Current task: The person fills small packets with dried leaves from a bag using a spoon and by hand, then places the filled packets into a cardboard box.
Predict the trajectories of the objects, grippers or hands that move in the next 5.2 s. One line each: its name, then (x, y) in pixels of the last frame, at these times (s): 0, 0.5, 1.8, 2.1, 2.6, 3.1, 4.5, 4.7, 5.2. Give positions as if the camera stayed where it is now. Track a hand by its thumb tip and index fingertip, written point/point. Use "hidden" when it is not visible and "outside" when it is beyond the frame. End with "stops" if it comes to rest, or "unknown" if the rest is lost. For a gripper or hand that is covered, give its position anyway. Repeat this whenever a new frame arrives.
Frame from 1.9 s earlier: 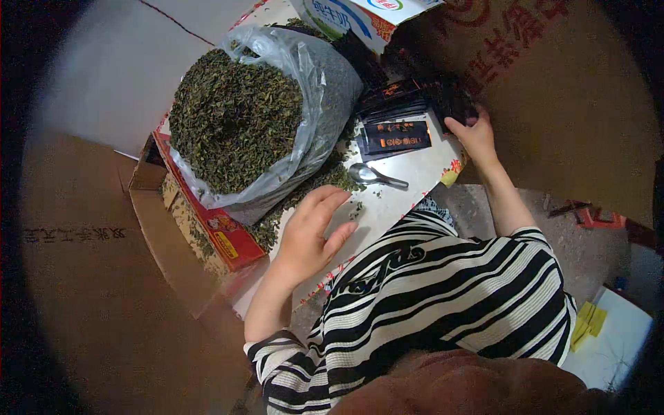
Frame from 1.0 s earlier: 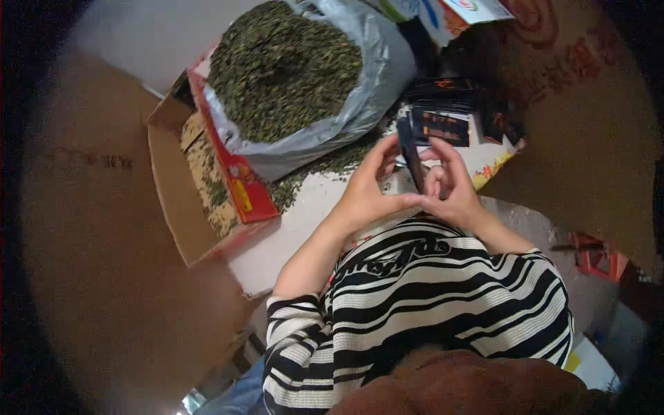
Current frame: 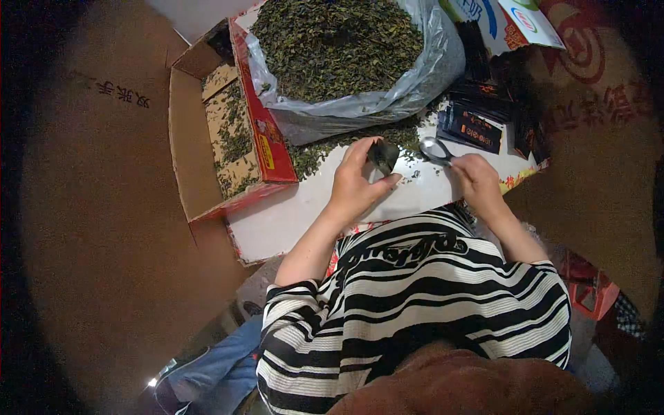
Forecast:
metal spoon: (442, 156) (369, 90) (385, 73) (386, 83) (374, 105) (396, 74) (380, 90) (386, 100) (370, 123)
small black packet: (382, 159) (369, 151) (357, 119) (362, 123) (369, 129) (363, 128) (369, 127) (369, 130) (374, 136)
left hand: (396, 177)/(380, 143) (385, 173)/(363, 134) (373, 147)/(340, 113) (375, 149)/(344, 113) (378, 152)/(350, 119) (377, 151)/(345, 119) (381, 150)/(348, 116) (380, 152)/(351, 119) (378, 153)/(356, 124)
right hand: (456, 172)/(454, 161) (385, 78)/(384, 83) (420, 68)/(415, 64) (425, 79)/(416, 73) (419, 131)/(400, 119) (417, 71)/(413, 66) (434, 101)/(413, 92) (434, 106)/(409, 97) (408, 149)/(396, 138)

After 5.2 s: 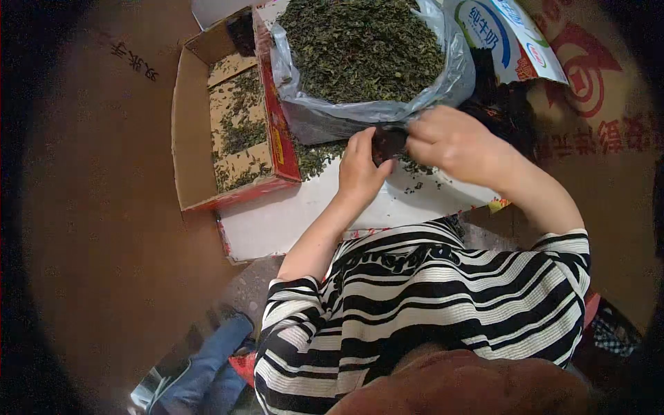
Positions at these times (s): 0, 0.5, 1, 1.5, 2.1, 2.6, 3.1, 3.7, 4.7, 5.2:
metal spoon: (403, 130) (435, 88) (422, 83) (415, 106) (401, 131) (402, 136) (419, 178) (408, 170) (411, 171) (419, 169)
small black packet: (388, 144) (382, 148) (383, 142) (385, 140) (385, 146) (384, 149) (350, 155) (207, 45) (222, 43) (226, 39)
left hand: (390, 160)/(373, 130) (391, 162)/(369, 130) (397, 162)/(366, 129) (395, 159)/(372, 126) (390, 162)/(371, 132) (390, 165)/(371, 133) (369, 176)/(339, 142) (232, 52)/(212, 51) (234, 56)/(212, 47) (235, 45)/(218, 17)
right hand: (430, 159)/(421, 147) (461, 103)/(449, 93) (440, 86)/(438, 82) (454, 116)/(444, 106) (425, 171)/(414, 155) (431, 178)/(420, 158) (445, 189)/(440, 184) (427, 189)/(425, 180) (430, 192)/(426, 183) (454, 186)/(455, 173)

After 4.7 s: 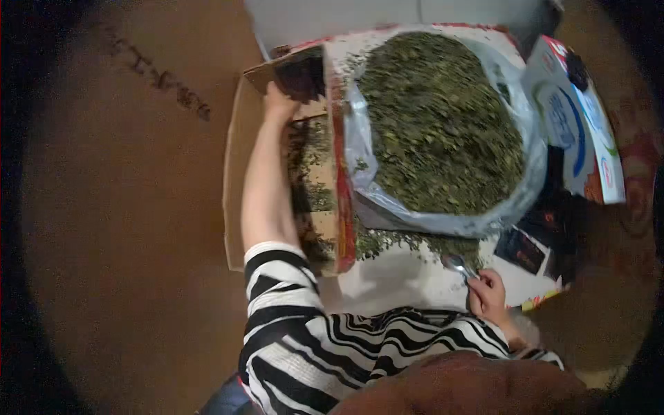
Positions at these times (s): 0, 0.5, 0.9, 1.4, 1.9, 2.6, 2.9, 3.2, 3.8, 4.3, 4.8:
metal spoon: (462, 268) (471, 276) (473, 279) (473, 279) (473, 279) (473, 279) (461, 269) (466, 279) (477, 208) (480, 213) (494, 219)
small black packet: hidden hidden (568, 267) (560, 252) (552, 263) (445, 289) (430, 271) (429, 267) (429, 262) (435, 247) (435, 241)
left hand: (299, 100)/(276, 84) (307, 113)/(288, 72) (453, 303)/(469, 280) (464, 313)/(476, 294) (478, 309)/(487, 282) (457, 314)/(456, 276) (436, 287)/(426, 255) (435, 283)/(424, 252) (434, 283)/(424, 250) (438, 271)/(426, 236) (440, 268)/(423, 227)
right hand: (473, 290)/(472, 282) (497, 295)/(502, 286) (560, 272)/(573, 265) (560, 257)/(575, 253) (535, 282)/(563, 263) (473, 312)/(496, 277) (475, 289)/(475, 272) (481, 286)/(481, 277) (491, 208)/(490, 201) (498, 214)/(495, 209) (512, 228)/(512, 220)

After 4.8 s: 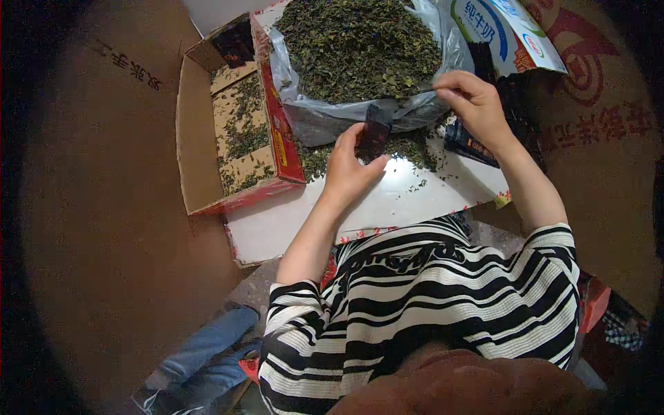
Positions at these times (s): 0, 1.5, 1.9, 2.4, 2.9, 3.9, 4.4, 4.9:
metal spoon: (419, 88) (417, 112) (413, 75) (416, 83) (416, 107) (402, 128) (421, 102) (401, 88)
small black packet: (373, 134) (384, 146) (384, 146) (380, 141) (378, 143) (382, 148) stops
left hand: (386, 159)/(359, 125) (388, 165)/(366, 135) (392, 169)/(369, 135) (392, 165)/(366, 131) (389, 162)/(367, 130) (389, 167)/(367, 137) stops
right hand: (441, 92)/(439, 85) (446, 120)/(440, 114) (432, 77)/(426, 73) (436, 81)/(432, 73) (450, 110)/(442, 103) (430, 158)/(426, 149) (453, 119)/(441, 108) (415, 85)/(411, 74)

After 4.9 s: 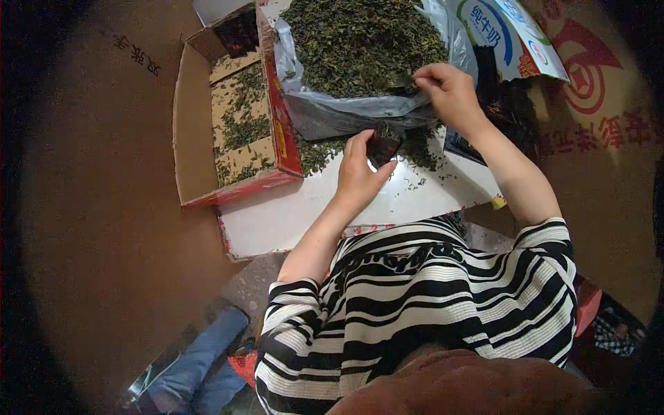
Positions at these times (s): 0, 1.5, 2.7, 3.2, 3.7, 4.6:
metal spoon: (407, 85) (405, 129) (426, 153) (415, 176) stops
small black packet: (384, 145) (385, 145) (269, 63) (213, 50) (219, 50) (224, 36)
left hand: (392, 163)/(370, 133) (391, 163)/(370, 133) (290, 88)/(247, 64) (230, 52)/(210, 51) (232, 50)/(208, 53) (253, 38)/(232, 15)
right hand: (420, 83)/(417, 72) (431, 164)/(422, 147) (456, 167)/(452, 161) (434, 182)/(432, 178) (434, 180)/(431, 176) (460, 184)/(460, 171)

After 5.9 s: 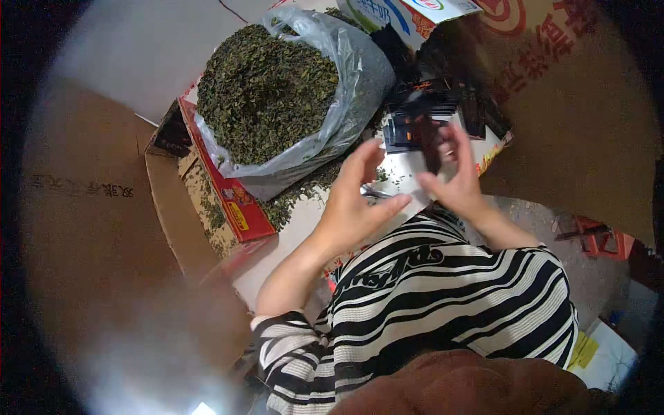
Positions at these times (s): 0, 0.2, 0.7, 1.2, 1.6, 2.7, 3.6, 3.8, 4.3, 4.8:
metal spoon: (375, 193) (373, 193) (370, 192) (365, 189) (361, 163) (321, 111) (307, 127) (310, 137) (324, 108) (324, 100)
small black packet: (433, 145) (371, 175) (336, 192) (324, 193) (311, 196) (293, 177) (301, 165) (303, 166) stops
left hand: (405, 198)/(383, 149) (395, 195)/(369, 151) (363, 203)/(329, 178) (346, 202)/(309, 182) (332, 202)/(295, 186) (315, 185)/(279, 173) (326, 178)/(289, 167) stops
right hand: (424, 173)/(455, 121) (383, 211)/(395, 150) (395, 202)/(381, 175) (392, 206)/(378, 199) (384, 168)/(378, 159) (327, 105)/(321, 99) (338, 139)/(314, 138) (342, 149)/(314, 147) (342, 113)/(319, 112) (330, 99)/(324, 97)

